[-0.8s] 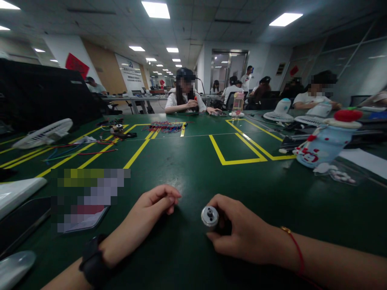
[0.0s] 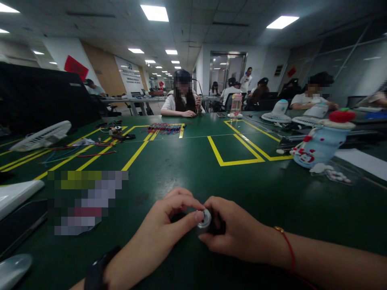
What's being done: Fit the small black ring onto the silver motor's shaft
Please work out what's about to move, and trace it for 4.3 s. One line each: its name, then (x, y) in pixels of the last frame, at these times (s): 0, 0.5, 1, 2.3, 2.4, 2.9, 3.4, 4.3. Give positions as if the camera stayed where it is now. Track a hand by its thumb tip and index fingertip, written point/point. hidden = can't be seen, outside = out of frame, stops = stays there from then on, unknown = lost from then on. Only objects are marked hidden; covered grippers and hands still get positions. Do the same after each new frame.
small black ring: (204, 213) (190, 228) (190, 231) (199, 211) (202, 216) (202, 215) (202, 215) (203, 212)
left hand: (202, 211)/(207, 214) (189, 229)/(194, 227) (176, 200)/(183, 198) (192, 210)/(204, 206) (196, 216)/(211, 213) (192, 212)/(199, 197) (174, 198)/(179, 196) (198, 210)/(206, 213)

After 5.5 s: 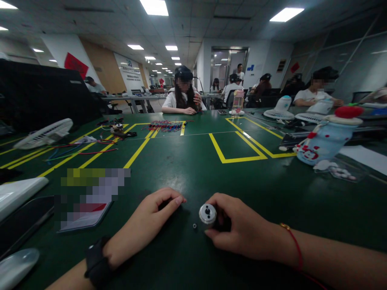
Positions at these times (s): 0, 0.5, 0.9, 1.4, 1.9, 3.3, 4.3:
small black ring: (195, 226) (195, 226) (197, 210) (204, 211) (206, 212) (205, 208) (194, 227)
left hand: (184, 197)/(187, 206) (182, 216)/(191, 205) (194, 213)/(200, 212) (201, 213)/(214, 208) (176, 194)/(178, 197) (203, 207)/(209, 211) (185, 201)/(190, 206)

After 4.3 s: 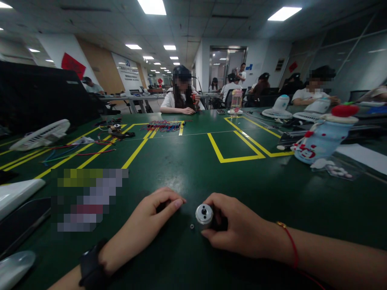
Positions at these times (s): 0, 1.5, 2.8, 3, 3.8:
small black ring: (192, 226) (201, 209) (203, 214) (203, 214) (193, 226)
left hand: (182, 201)/(188, 206) (197, 210)/(208, 207) (185, 208)/(191, 193) (192, 215)/(201, 207) (192, 224)/(196, 229)

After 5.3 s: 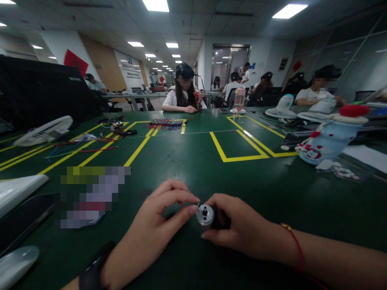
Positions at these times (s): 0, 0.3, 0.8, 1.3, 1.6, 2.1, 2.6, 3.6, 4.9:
small black ring: (198, 204) (204, 211) (207, 212) (207, 212) (207, 212) (207, 211) (195, 219) (207, 213) (207, 213)
left hand: (193, 206)/(200, 207) (200, 212)/(211, 214) (182, 194)/(186, 197) (177, 188)/(181, 190) (189, 205)/(191, 197) (205, 210)/(209, 214) (191, 217)/(196, 220) (177, 195)/(182, 193) (192, 205)/(201, 200)
right hand: (208, 238)/(206, 218) (206, 240)/(206, 218) (211, 238)/(206, 217) (212, 237)/(207, 217) (211, 238)/(206, 218) (208, 238)/(208, 222) (212, 236)/(207, 218) (216, 236)/(208, 218) (208, 240)/(201, 219)

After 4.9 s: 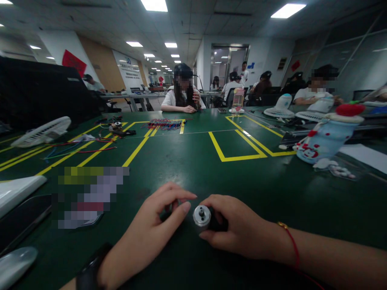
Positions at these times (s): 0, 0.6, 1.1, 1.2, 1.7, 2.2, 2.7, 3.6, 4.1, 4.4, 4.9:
small black ring: (201, 213) (201, 213) (201, 213) (201, 213) (200, 202) (194, 224) (194, 226) (198, 203) (204, 212) stops
left hand: (190, 204)/(199, 200) (176, 189)/(180, 193) (193, 224)/(198, 212) (196, 234)/(202, 210) (196, 202)/(202, 204) (192, 228)/(197, 228) (167, 197)/(177, 189) (193, 207)/(201, 205) (197, 213)/(211, 210) (185, 201)/(191, 208) (179, 191)/(183, 196)

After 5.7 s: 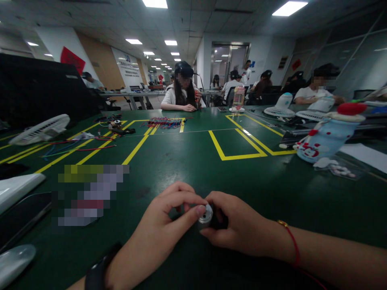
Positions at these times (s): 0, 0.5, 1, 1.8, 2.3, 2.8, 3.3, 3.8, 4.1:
small black ring: (205, 208) (195, 220) (193, 224) (193, 223) (203, 206) (204, 211) stops
left hand: (203, 205)/(210, 208) (192, 222)/(199, 223) (175, 187)/(179, 191) (190, 228)/(195, 222) (197, 207)/(209, 205) (187, 195)/(194, 189) (172, 194)/(178, 192) (189, 207)/(198, 200) (202, 210)/(209, 213)

